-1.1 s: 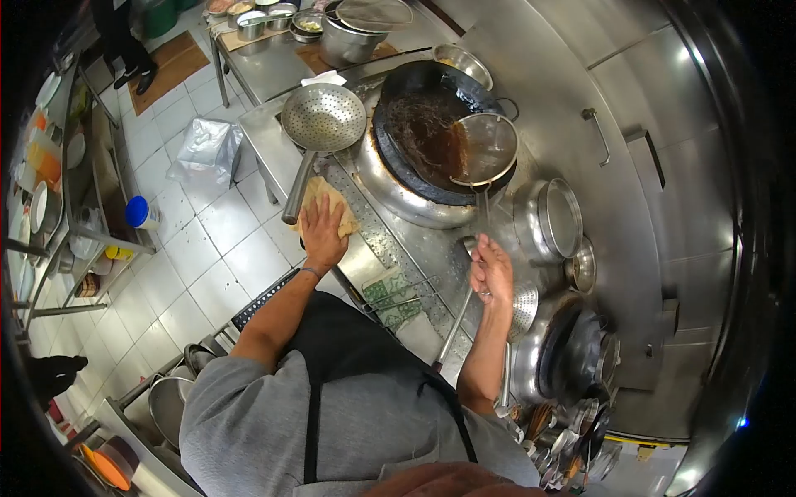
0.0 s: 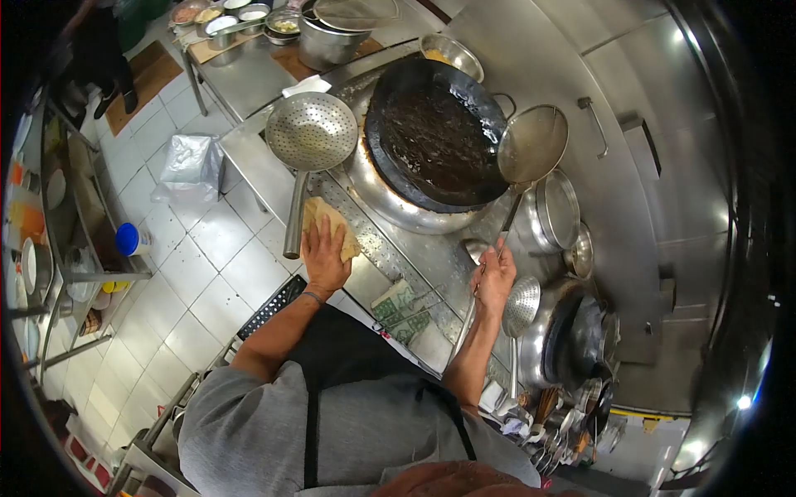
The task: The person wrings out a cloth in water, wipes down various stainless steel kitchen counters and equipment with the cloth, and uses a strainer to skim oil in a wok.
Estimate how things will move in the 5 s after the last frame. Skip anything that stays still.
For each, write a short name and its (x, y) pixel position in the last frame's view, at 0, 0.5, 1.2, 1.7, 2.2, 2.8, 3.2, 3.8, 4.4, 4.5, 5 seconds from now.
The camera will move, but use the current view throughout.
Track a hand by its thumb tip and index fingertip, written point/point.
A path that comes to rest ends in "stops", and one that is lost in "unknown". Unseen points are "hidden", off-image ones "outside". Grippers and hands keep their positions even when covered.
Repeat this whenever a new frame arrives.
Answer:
fine mesh strainer with metal handle: (531, 149) (461, 140) (514, 130) (469, 167) (441, 155) (641, 229) (593, 263) (526, 150) (457, 162) stops
left hand: (348, 256)/(342, 225) (347, 259)/(343, 226) (347, 260)/(344, 226) (349, 260)/(346, 226) (349, 259)/(347, 228) (348, 258)/(349, 229) (350, 258)/(351, 229) (350, 256)/(349, 229) (341, 257)/(348, 226) (341, 258)/(346, 227) (328, 240)/(322, 222)
right hand: (490, 248)/(491, 239) (454, 217)/(451, 209) (486, 224)/(486, 215) (467, 265)/(461, 254) (472, 269)/(460, 254) (598, 276)/(607, 272) (576, 291)/(579, 289) (509, 277)/(530, 265) (485, 308)/(479, 293) (484, 355)/(473, 346) (362, 425)/(356, 424)

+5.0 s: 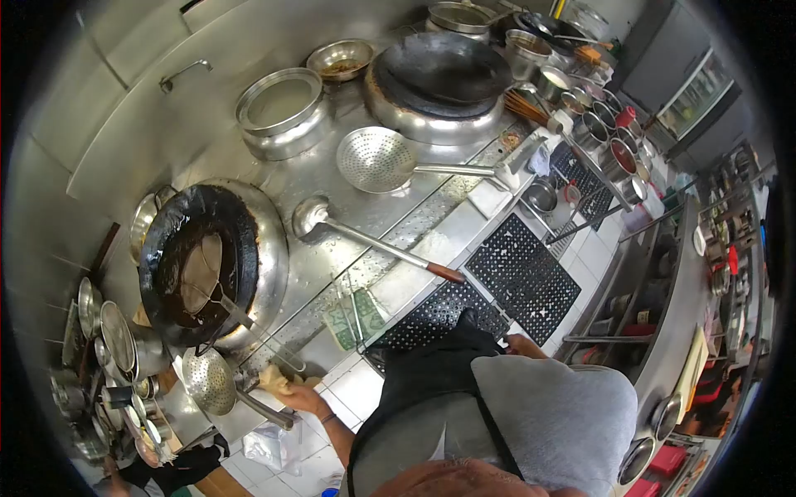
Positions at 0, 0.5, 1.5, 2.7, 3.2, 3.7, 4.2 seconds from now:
yellow cloth: (276, 380) (357, 340) (542, 221) (566, 192) (592, 194) (653, 234) (681, 297)
left hand: (284, 383)/(272, 383) (335, 356)/(315, 349) (543, 197)/(531, 200) (568, 195)/(564, 191) (597, 192)/(589, 197) (653, 223)/(649, 232) (688, 283)/(684, 290)
right hand: (500, 339)/(500, 341) (524, 325)/(512, 341) (722, 256)/(711, 238) (727, 148)/(711, 135) (665, 215)/(660, 214) (657, 244)/(654, 248) (677, 299)/(678, 299)

